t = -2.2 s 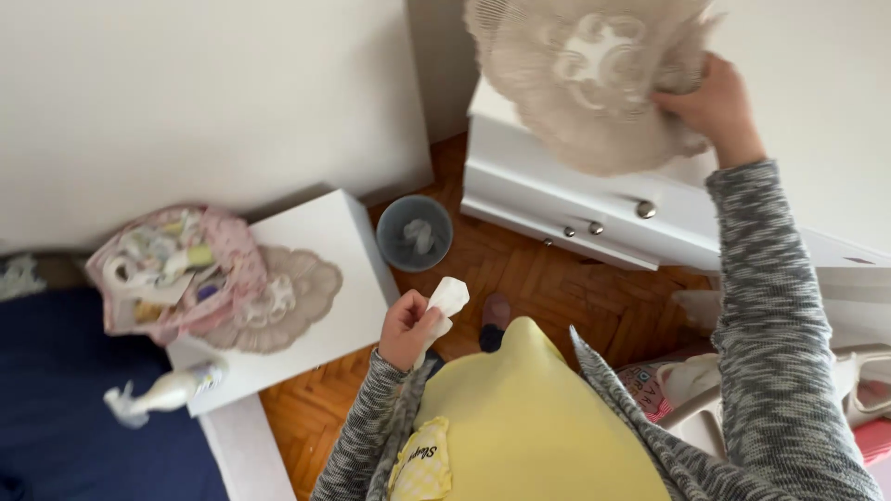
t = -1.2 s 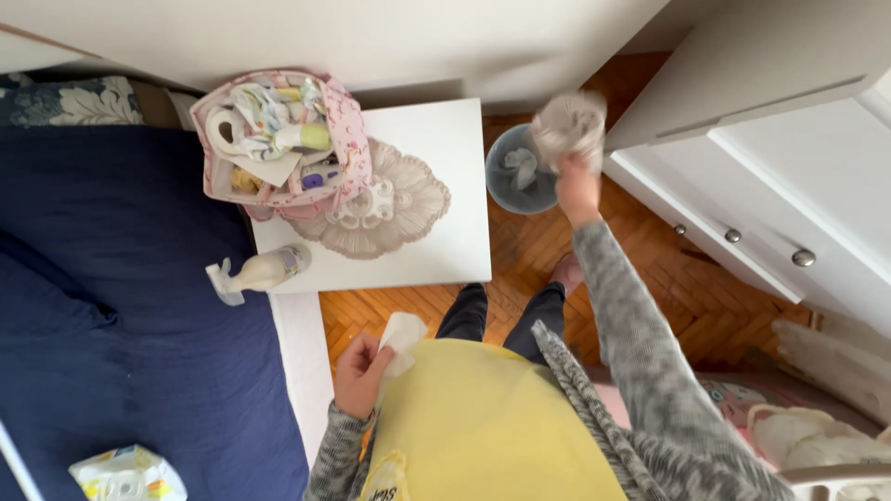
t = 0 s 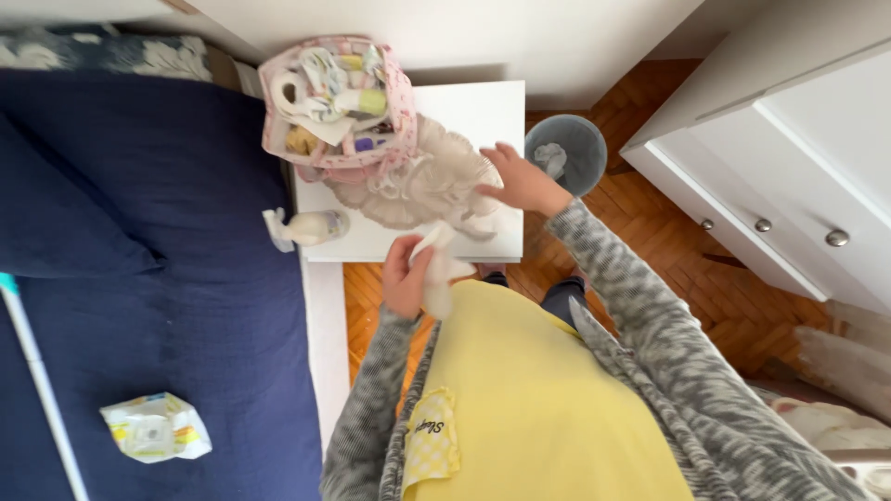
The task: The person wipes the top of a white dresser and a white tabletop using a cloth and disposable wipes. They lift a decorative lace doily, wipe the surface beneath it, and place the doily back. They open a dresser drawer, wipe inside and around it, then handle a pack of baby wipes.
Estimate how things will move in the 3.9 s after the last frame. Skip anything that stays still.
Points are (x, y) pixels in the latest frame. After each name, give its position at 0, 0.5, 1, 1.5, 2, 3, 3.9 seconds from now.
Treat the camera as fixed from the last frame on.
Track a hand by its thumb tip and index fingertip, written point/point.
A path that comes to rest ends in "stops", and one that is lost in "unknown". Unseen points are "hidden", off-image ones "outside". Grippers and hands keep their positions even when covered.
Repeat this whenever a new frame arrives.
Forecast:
large beige lace doily: (445, 188) (302, 282) stops
white wet wipe: (440, 267) (638, 283) outside outside (877, 93) outside outside
left hand: (430, 252)/(426, 240) (642, 315)/(646, 262) outside (656, 150)/(661, 113) outside outside outside
right hand: (489, 189)/(480, 156) (656, 288)/(669, 269) outside outside (827, 93)/(887, 54) (880, 46)/outside outside

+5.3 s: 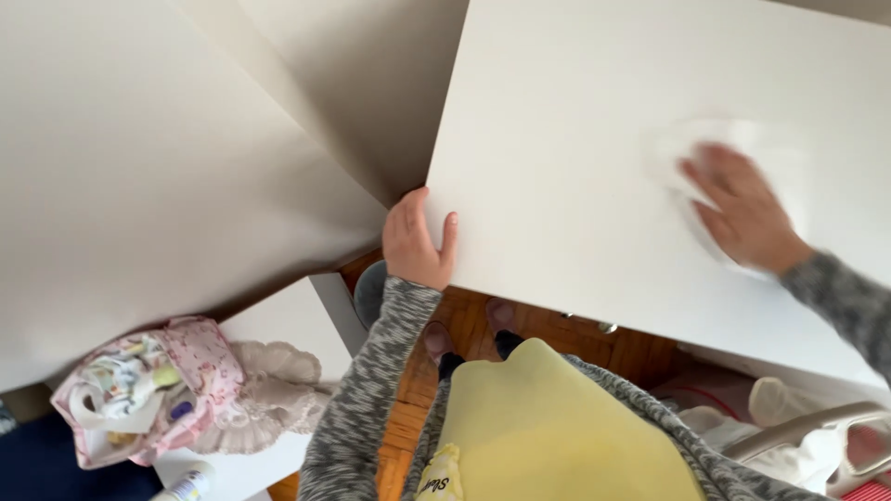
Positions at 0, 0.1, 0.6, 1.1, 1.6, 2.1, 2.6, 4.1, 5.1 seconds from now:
white wet wipe: (731, 181) (750, 197) (441, 184) (474, 285) (670, 219) (696, 186) (566, 175) (796, 9) (657, 86)
left hand: (451, 216)/(421, 188) (449, 224)/(418, 196) (386, 296)/(370, 279) (387, 292)/(393, 266) (590, 220)/(591, 214) (639, 148)/(633, 122) (393, 286)/(380, 274) (454, 150)/(415, 134) (452, 167)/(426, 146)
right hand: (687, 203)/(676, 161) (687, 207)/(694, 164) (435, 208)/(424, 183) (478, 295)/(449, 260) (749, 201)/(705, 174) (689, 211)/(700, 162) (496, 199)/(508, 148) (759, 10)/outside (613, 110)/(610, 73)

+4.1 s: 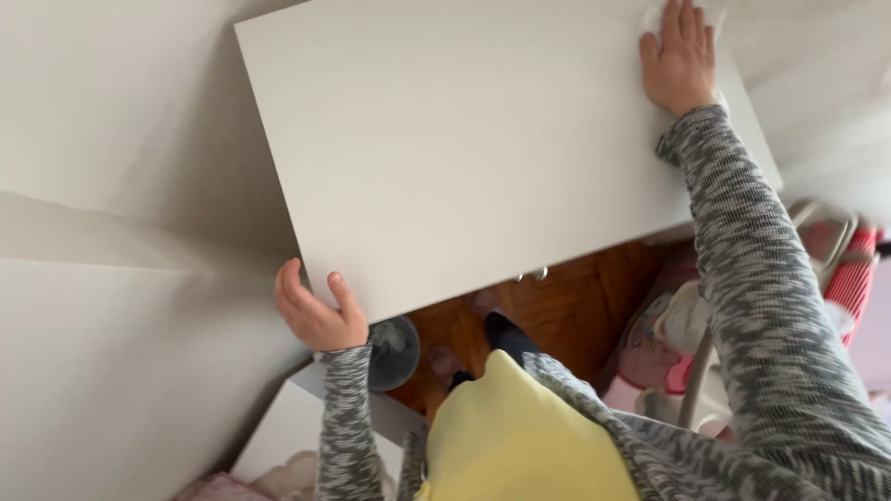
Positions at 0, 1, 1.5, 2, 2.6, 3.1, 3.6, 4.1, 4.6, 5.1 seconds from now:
white wet wipe: (682, 28) (540, 153) (586, 65) (380, 178) (378, 271) (398, 229) (402, 218) (795, 196) (617, 412) (400, 389)
white second drawer with metal knob: (521, 409) (521, 409) (521, 409) (521, 409) (521, 409) (521, 409) (521, 409) (521, 409) (521, 367) (520, 354)
left hand: (334, 274)/(294, 263) (341, 285)/(311, 268) (351, 331)/(323, 313) (323, 373)/(307, 354) (309, 367)/(303, 349) (331, 344)/(327, 329) (325, 319)/(311, 307) (347, 335)/(318, 319) (401, 356)/(368, 332) (396, 360)/(377, 342)
right hand: (644, 35)/outside (505, 180)/(488, 150) (543, 96)/(571, 52) (342, 180)/(334, 160) (364, 302)/(356, 292) (394, 218)/(397, 200) (356, 256)/(339, 197) (786, 210)/(788, 183) (663, 405)/(650, 395) (410, 395)/(390, 375)

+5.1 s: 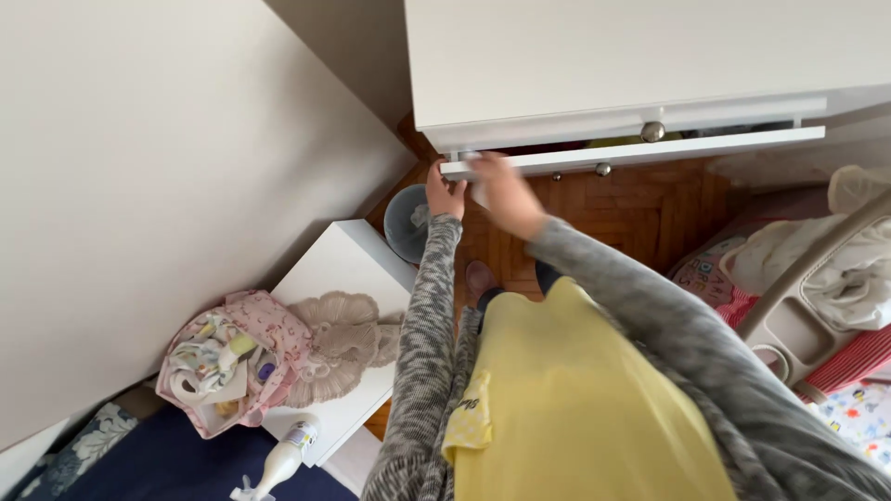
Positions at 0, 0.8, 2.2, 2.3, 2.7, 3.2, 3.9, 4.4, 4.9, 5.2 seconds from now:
white wet wipe: (480, 184) (779, 71) (476, 127) (534, 120) outside (705, 143) (660, 168) (588, 148) (507, 127) (455, 113)
white top drawer with metal knob: (651, 118) hidden (668, 97) (674, 97) (682, 78) (683, 87) hidden hidden hidden hidden
white second drawer with metal knob: (613, 156) (604, 125) hidden hidden hidden (602, 150) stops
left hand: (466, 181)/(447, 162) (443, 177)/(425, 170) (465, 156)/(439, 151) (468, 156)/(435, 148) (476, 147)/(420, 134) (478, 121)/(419, 108) (431, 260)/(405, 258) (439, 276)/(423, 271) (443, 282)/(428, 280) (445, 276)/(431, 272)
right hand: (489, 193)/(473, 165) (785, 103)/(786, 67) (481, 148)/(470, 110) (536, 136)/(522, 100) outside (737, 134)/(725, 129) (680, 146)/(674, 157) (576, 80)/(576, 88) (468, 98)/(468, 96) (458, 110)/(446, 99)

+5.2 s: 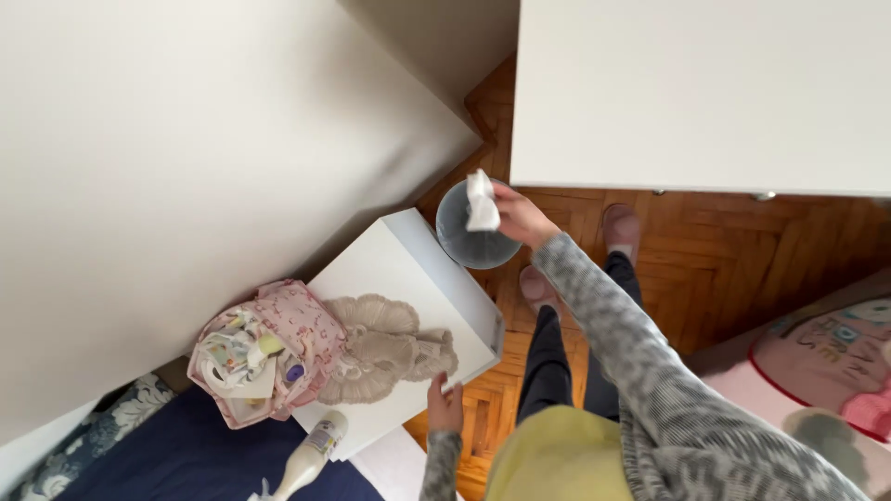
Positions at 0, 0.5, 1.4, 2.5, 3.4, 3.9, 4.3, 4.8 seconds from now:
large beige lace doily: (393, 354) (393, 354) (393, 354) (418, 396) (451, 444) (533, 487) outside outside
white wet wipe: (482, 202) (598, 368) outside outside (475, 470) (358, 317) (403, 321) (512, 316)
left hand: (458, 380)/(443, 368) (462, 372)/(448, 354) outside (423, 398)/(448, 389) (469, 454)/(469, 438) outside outside outside
right hand: (486, 200)/(472, 182) (621, 378)/(597, 354) outside outside (475, 467)/(465, 457) (365, 319)/(362, 321) (408, 319)/(405, 323) (511, 313)/(506, 309)

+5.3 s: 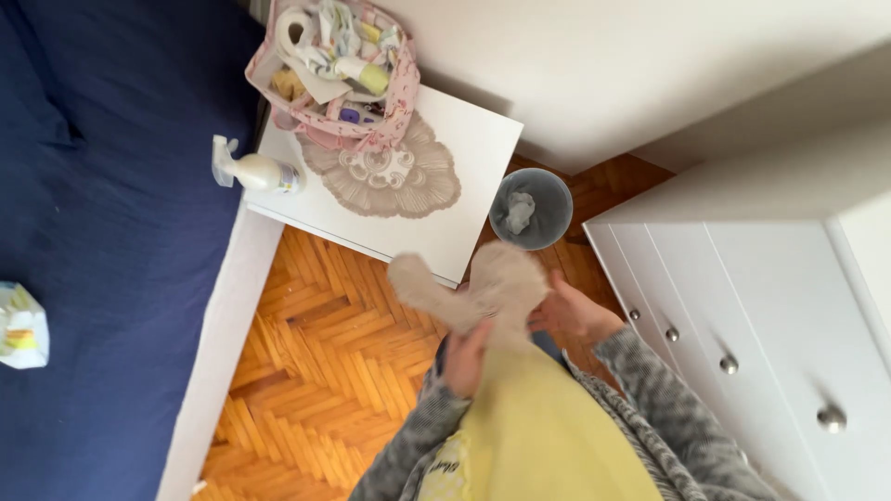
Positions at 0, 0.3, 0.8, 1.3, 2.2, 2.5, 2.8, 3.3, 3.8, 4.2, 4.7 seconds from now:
large beige lace doily: (476, 289) (587, 306) outside outside (888, 206) outside outside hidden hidden hidden hidden
white and yellow baby wipes pack: (20, 327) (20, 327) (20, 327) (20, 327) (20, 327) (20, 327) (20, 327) (20, 327) (20, 327) outside outside
left hand: (486, 323)/(491, 307) (551, 366)/(563, 330) (626, 353)/(662, 316) (781, 268)/(770, 232) (772, 213)/(746, 154) (748, 254)/(724, 198) (542, 359)/(513, 333) (325, 436)/(300, 432) (173, 396)/(169, 391) (73, 360)/(69, 376) (120, 317)/(121, 308)
right hand: (550, 274)/(528, 294) (627, 325)/(628, 279) outside outside outside outside (736, 326)/(742, 306) (350, 425)/(331, 416) (184, 372)/(173, 360) (53, 380)/(35, 366) (71, 354)/(63, 342)

